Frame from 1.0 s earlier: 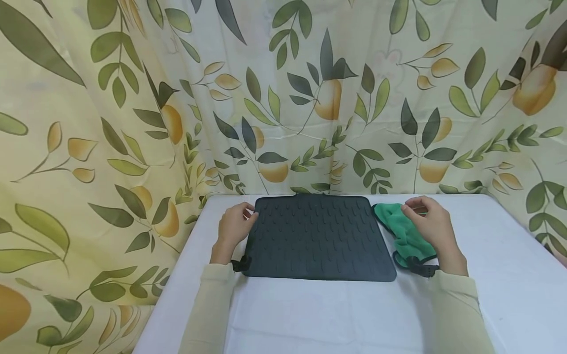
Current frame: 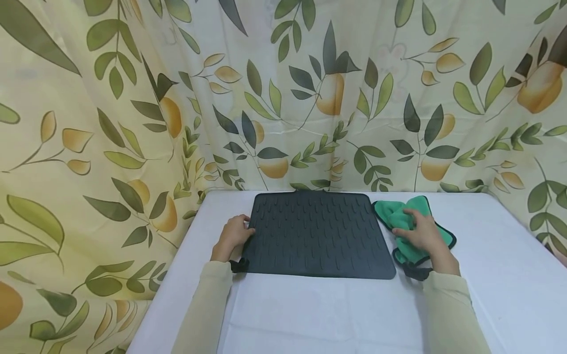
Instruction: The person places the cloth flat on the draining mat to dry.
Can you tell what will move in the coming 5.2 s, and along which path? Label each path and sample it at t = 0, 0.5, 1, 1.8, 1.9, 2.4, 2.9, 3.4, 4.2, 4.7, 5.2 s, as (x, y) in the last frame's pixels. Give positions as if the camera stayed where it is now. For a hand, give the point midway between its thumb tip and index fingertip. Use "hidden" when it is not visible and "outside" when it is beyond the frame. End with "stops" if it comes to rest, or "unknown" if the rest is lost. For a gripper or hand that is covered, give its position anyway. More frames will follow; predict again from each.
green cloth with black trim: (410, 227) (409, 228) (410, 227) (409, 216) (407, 214) (393, 205) (375, 205) (354, 206) (322, 216) (316, 224) (312, 226)
right hand: (409, 219) (414, 222) (421, 224) (427, 208) (427, 205) (419, 195) (399, 194) (376, 196) (344, 205) (334, 214) (329, 221)

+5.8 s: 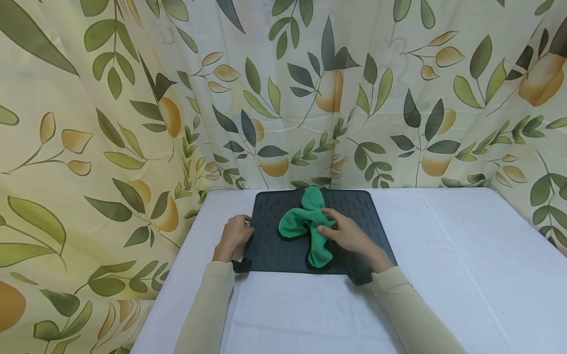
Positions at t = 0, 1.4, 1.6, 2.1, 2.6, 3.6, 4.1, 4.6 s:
green cloth with black trim: (312, 223) (314, 221) (314, 219) (315, 221) (316, 226) (318, 234) stops
left hand: (262, 223) (294, 236) (290, 230) (280, 224) (277, 231) (285, 228) (293, 236) (295, 237)
right hand: (329, 217) (344, 248) (350, 239) (368, 232) (375, 235) (370, 226) (356, 234) (356, 238)

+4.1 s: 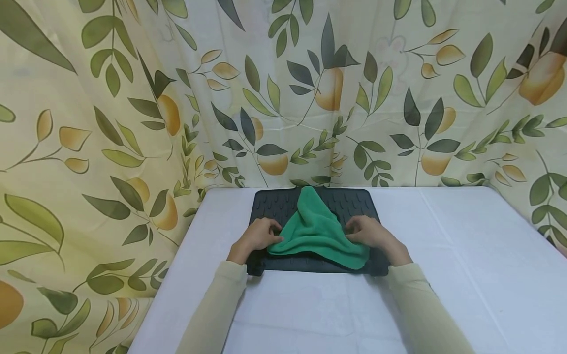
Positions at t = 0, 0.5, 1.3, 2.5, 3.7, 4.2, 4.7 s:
left hand: (292, 235) (294, 236) (281, 239) (294, 240) (282, 231) (291, 237) (285, 232)
right hand: (355, 233) (355, 237) (364, 230) (345, 238) (368, 229) (366, 234) (374, 227)

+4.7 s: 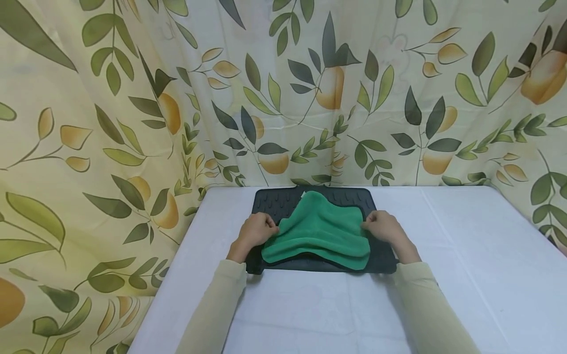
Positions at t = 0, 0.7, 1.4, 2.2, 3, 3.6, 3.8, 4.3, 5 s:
green cloth with black trim: (317, 232) (320, 233) (321, 233) (320, 231) (317, 224) (316, 226) (316, 225) (315, 219) (315, 219)
left hand: (286, 231) (284, 233) (291, 221) (292, 205) (281, 197) (284, 198) (285, 196) (283, 185) (284, 186)
right hand: (374, 226) (381, 225) (379, 222) (378, 216) (373, 199) (368, 199) (367, 196) (365, 189) (365, 188)

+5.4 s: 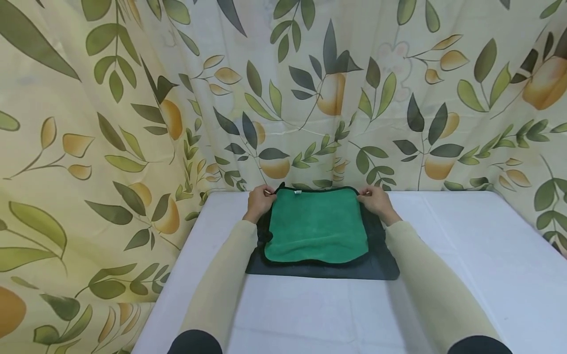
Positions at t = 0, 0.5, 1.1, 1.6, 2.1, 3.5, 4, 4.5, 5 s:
left hand: (285, 194) (281, 201) (279, 246) (280, 260) (281, 245) (283, 248) (283, 250) stops
right hand: (368, 197) (371, 198) (373, 241) (372, 259) (377, 250) (373, 249) (369, 255) (369, 257) (368, 248)

